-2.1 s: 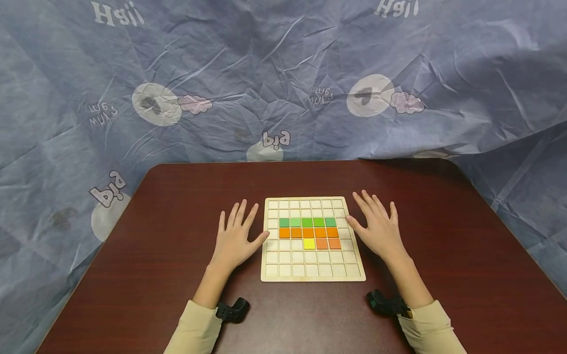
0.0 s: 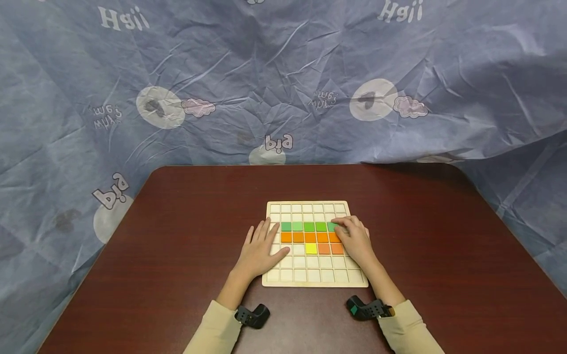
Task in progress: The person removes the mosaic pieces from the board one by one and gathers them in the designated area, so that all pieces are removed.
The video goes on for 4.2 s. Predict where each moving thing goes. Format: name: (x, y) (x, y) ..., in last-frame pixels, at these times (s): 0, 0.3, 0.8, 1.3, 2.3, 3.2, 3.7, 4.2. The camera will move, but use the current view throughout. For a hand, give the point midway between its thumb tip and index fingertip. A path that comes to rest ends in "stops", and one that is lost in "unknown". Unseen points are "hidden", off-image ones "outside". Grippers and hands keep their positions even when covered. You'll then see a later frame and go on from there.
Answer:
teal green square tile: (331, 226) (332, 226) (334, 226) (356, 221) (364, 226) stops
right hand: (339, 225) (340, 225) (340, 226) (361, 218) (370, 224) (371, 218) (340, 221) (327, 221)

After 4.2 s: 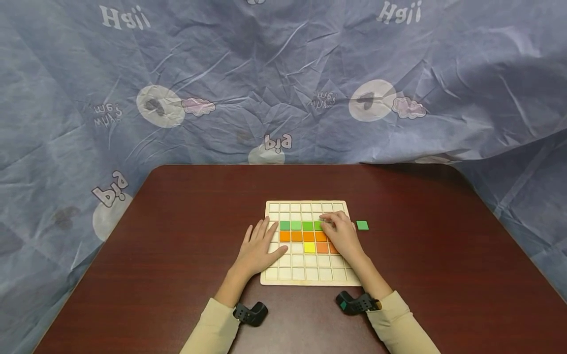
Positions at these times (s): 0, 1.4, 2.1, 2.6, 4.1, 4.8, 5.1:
bright green square tile: (319, 226) (319, 226) (322, 226) (338, 216) (377, 223) stops
right hand: (326, 220) (326, 223) (327, 225) (345, 214) (383, 221) stops

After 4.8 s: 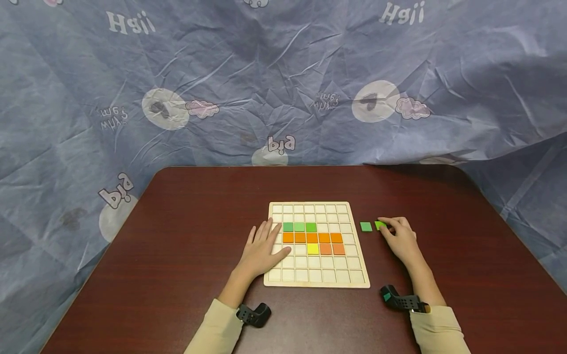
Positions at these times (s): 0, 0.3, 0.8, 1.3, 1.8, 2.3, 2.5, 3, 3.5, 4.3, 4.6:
right hand: (387, 222) (388, 221) (378, 215) (339, 212) (319, 221) (317, 225) (318, 225) (317, 225) (318, 225) (317, 224) (327, 223)

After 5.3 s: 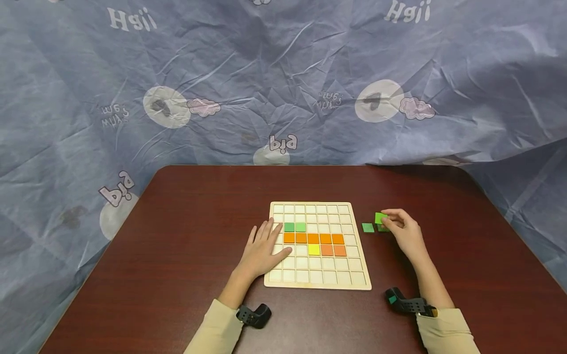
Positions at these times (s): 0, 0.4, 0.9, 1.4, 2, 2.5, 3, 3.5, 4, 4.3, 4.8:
bright green square tile: (381, 218) (400, 222) (398, 225) stops
right hand: (388, 215) (408, 218) (407, 222) (406, 223) (405, 223) (405, 221) (393, 214) (347, 213) (310, 220) (304, 226) (304, 226)

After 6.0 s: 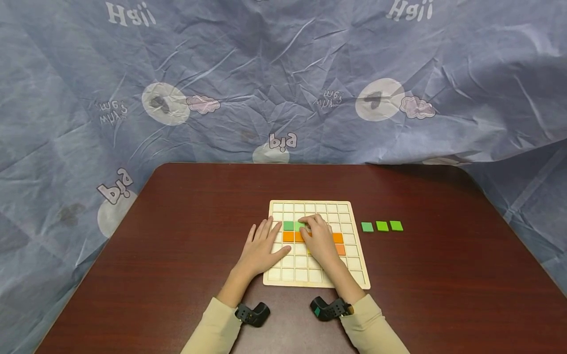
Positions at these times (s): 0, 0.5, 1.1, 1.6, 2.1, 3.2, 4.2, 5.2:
pale green square tile: (299, 226) (300, 226) (301, 225) (304, 222) (315, 214) (400, 210) (412, 222) (410, 224)
right hand: (305, 225) (306, 225) (306, 225) (309, 220) (320, 211) (408, 206) (420, 219) (420, 218)

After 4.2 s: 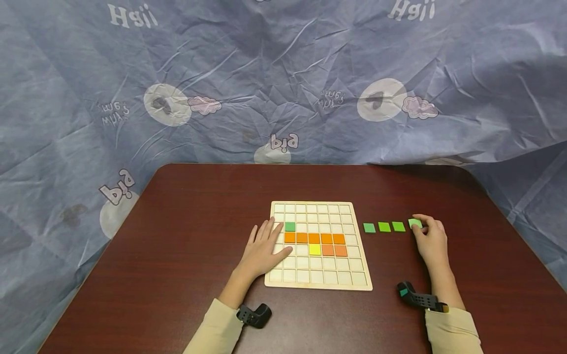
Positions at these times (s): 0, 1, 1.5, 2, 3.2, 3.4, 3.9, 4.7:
right hand: (422, 220) (422, 219) (372, 213) (307, 222) (296, 226) stops

